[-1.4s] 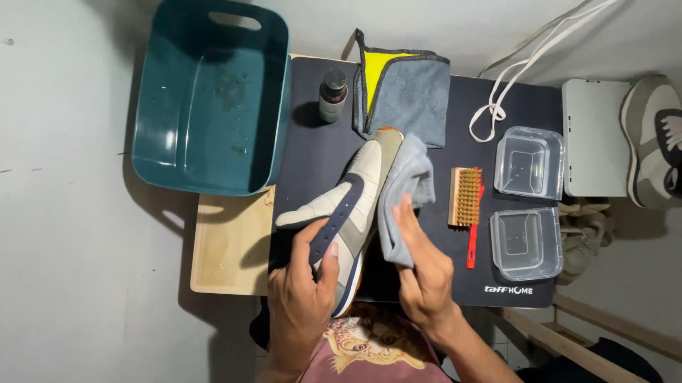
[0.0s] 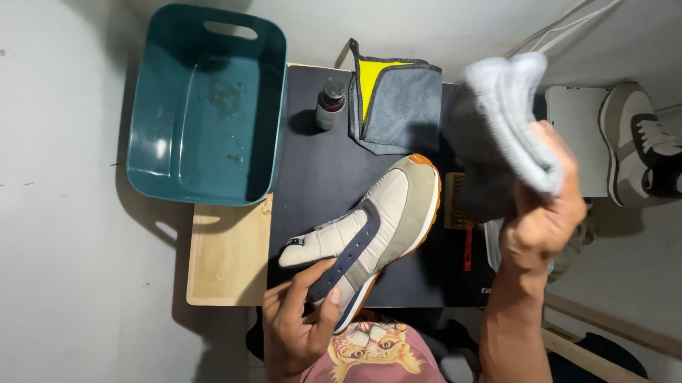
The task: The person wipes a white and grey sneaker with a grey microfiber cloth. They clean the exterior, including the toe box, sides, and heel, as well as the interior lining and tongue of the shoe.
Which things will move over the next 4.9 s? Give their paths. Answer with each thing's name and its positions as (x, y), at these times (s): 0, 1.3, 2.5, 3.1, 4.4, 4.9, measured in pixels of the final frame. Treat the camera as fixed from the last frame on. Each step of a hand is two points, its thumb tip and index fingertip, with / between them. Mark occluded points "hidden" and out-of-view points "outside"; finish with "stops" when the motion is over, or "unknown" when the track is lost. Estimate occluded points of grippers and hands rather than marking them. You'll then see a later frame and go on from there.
white and grey sneaker: (368, 236) (360, 228) (351, 236) (347, 200) (356, 206) (354, 198)
light grey microfiber cloth: (506, 128) (394, 249) (393, 228) (431, 249) (413, 214) (377, 275)
left hand: (333, 291)/(331, 265) (338, 269)/(335, 246) (329, 264)/(335, 247) (318, 243)/(322, 217) (328, 267)/(345, 209) (321, 266)/(337, 201)
right hand: (534, 175)/(540, 130) (393, 310)/(374, 271) (394, 284)/(377, 252) (476, 253)/(466, 224) (422, 257)/(425, 210) (403, 335)/(369, 313)

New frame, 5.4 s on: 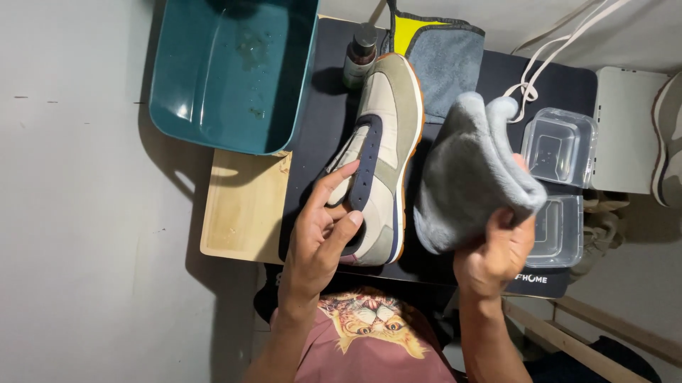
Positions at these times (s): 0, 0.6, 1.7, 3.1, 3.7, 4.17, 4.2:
white and grey sneaker: (382, 160) (380, 146) (368, 159) (395, 167) (397, 185) (394, 174) (394, 172)
light grey microfiber cloth: (474, 176) (399, 218) (410, 204) (422, 239) (469, 223) (431, 212) (426, 214)
left hand: (357, 213)/(359, 163) (357, 207)/(357, 160) (355, 216)/(326, 167) (381, 223)/(379, 180) (381, 252)/(365, 219) (389, 262)/(386, 233) (385, 261)/(381, 231)
right hand: (492, 213)/(514, 164) (407, 273)/(378, 242) (404, 256)/(387, 221) (405, 293)/(399, 255) (498, 237)/(510, 185) (415, 270)/(422, 224) (412, 275)/(415, 231)

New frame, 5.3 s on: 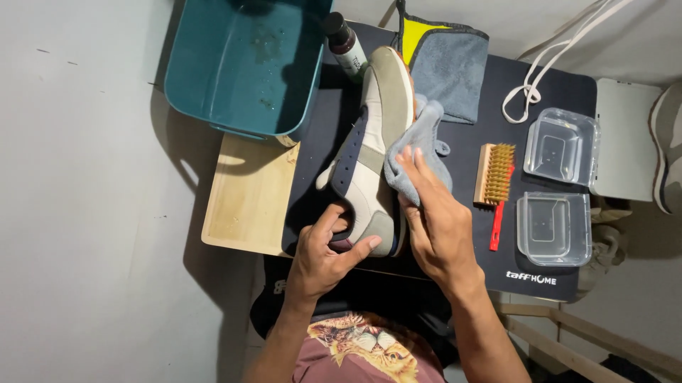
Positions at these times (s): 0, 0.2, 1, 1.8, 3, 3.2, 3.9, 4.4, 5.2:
white and grey sneaker: (372, 151) (373, 150) (375, 151) (405, 155) (418, 163) (418, 164) (416, 162) (422, 150) (394, 162)
light grey microfiber cloth: (418, 151) (418, 181) (451, 245) (448, 192) (467, 198) (467, 199) (466, 205) (467, 205) (525, 217)
small cleaner bottle with black cap: (346, 48) (346, 48) (346, 48) (346, 48) (351, 78) (362, 61) (374, 39) (365, 38) (365, 38)
left hand: (372, 247)/(349, 215) (375, 243)/(352, 217) (371, 244)/(343, 210) (401, 241)/(392, 203) (340, 105)/(341, 93) (326, 64)/(344, 65) (363, 35)/outside (462, 247)/(429, 215) (304, 224)/(350, 182)
right hand: (407, 193)/(397, 159) (417, 228)/(399, 199) (481, 260)/(464, 239) (419, 219)/(449, 165) (453, 218)/(456, 181) (456, 217)/(458, 180) (458, 215)/(446, 189) (484, 209)/(453, 203) (593, 232)/(573, 195)

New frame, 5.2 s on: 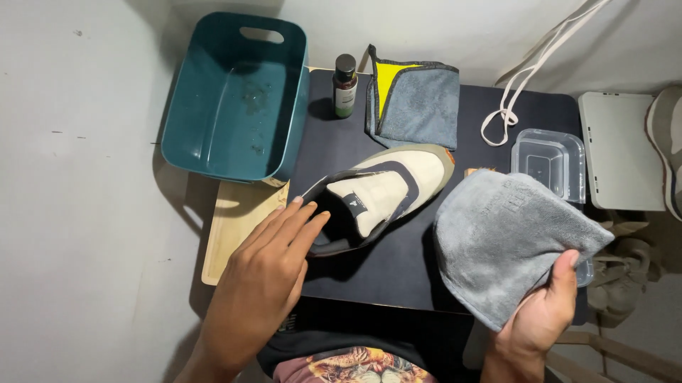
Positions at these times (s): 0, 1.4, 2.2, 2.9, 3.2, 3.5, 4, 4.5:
white and grey sneaker: (373, 197) (356, 189) (370, 185) (347, 194) (347, 194) (360, 192) (369, 184) (373, 188)
light grey microfiber cloth: (509, 243) (419, 179) (432, 162) (443, 195) (464, 189) (516, 157) (417, 142) (387, 155)
left hand: (289, 260)/(329, 219) (376, 211)/(357, 171) (376, 184)/(356, 159) (446, 234)/(423, 170) (452, 226)/(430, 164) (351, 190)/(333, 178) (369, 188)/(354, 164) (366, 183)/(381, 162)
right hand: (575, 256)/(556, 217) (400, 213)/(426, 200) (418, 165)/(416, 136) (469, 188)/(482, 145) (468, 206)/(467, 230) (496, 163)/(531, 124) (431, 156)/(430, 122) (420, 165)/(397, 139)

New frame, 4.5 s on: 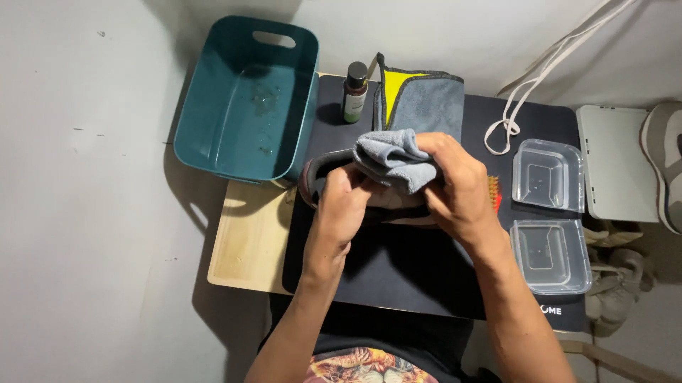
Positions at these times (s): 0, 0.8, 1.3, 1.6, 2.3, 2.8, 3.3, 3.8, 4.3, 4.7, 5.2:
white and grey sneaker: (378, 194) (366, 186) (380, 186) (383, 181) (385, 185) (375, 188) (379, 190) (377, 187) (381, 189) (379, 194) (381, 219)
light grey microfiber cloth: (394, 162) (396, 185) (430, 183) (413, 205) (421, 210) (407, 189) (447, 172) (414, 181) (489, 196) (469, 210) (464, 283)
left hand: (373, 189)/(387, 169) (375, 175)/(391, 149) (379, 187)/(376, 145) (370, 187)/(361, 143) (369, 188)/(357, 142) (379, 186)/(371, 140) (376, 189)/(361, 133) (365, 179)/(357, 129) (383, 211)/(370, 160) (368, 207)/(361, 160) (390, 187)/(381, 189)
right hand: (426, 173)/(405, 147) (432, 197)/(400, 171) (453, 194)/(432, 166) (452, 203)/(407, 192) (457, 215)/(410, 198) (440, 198)/(412, 172) (455, 165)/(451, 143) (441, 194)/(421, 168) (491, 186)/(493, 166) (473, 200)/(469, 185) (472, 270)/(466, 266)

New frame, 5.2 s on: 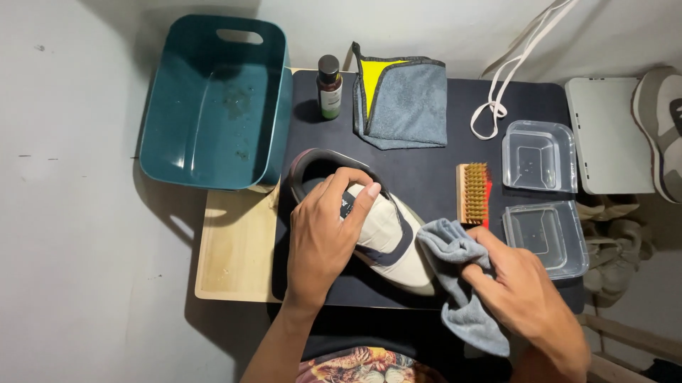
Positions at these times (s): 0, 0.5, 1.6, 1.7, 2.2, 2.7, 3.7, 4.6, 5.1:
white and grey sneaker: (368, 221) (389, 215) (375, 225) (379, 225) (372, 223) (370, 218) (376, 220) (374, 215) (365, 219)
light grey microfiber cloth: (460, 279) (415, 321) (499, 244) (507, 225) (419, 197) (422, 183) (486, 180) (461, 303) (423, 191)
left hand: (374, 187)/(365, 189) (400, 229)/(348, 182) (374, 314)/(321, 229) (374, 315)/(322, 229) (359, 308)/(334, 229) (358, 308)/(334, 228) (358, 308)/(335, 228) (353, 301)/(333, 227) (347, 298)/(330, 228)
right hand: (468, 265)/(462, 260) (417, 307)/(430, 314) (505, 237)/(492, 210) (508, 234)/(523, 208) (428, 220)/(407, 199) (421, 188)/(426, 161) (482, 198)/(483, 175) (489, 302)/(449, 288) (455, 215)/(410, 189)

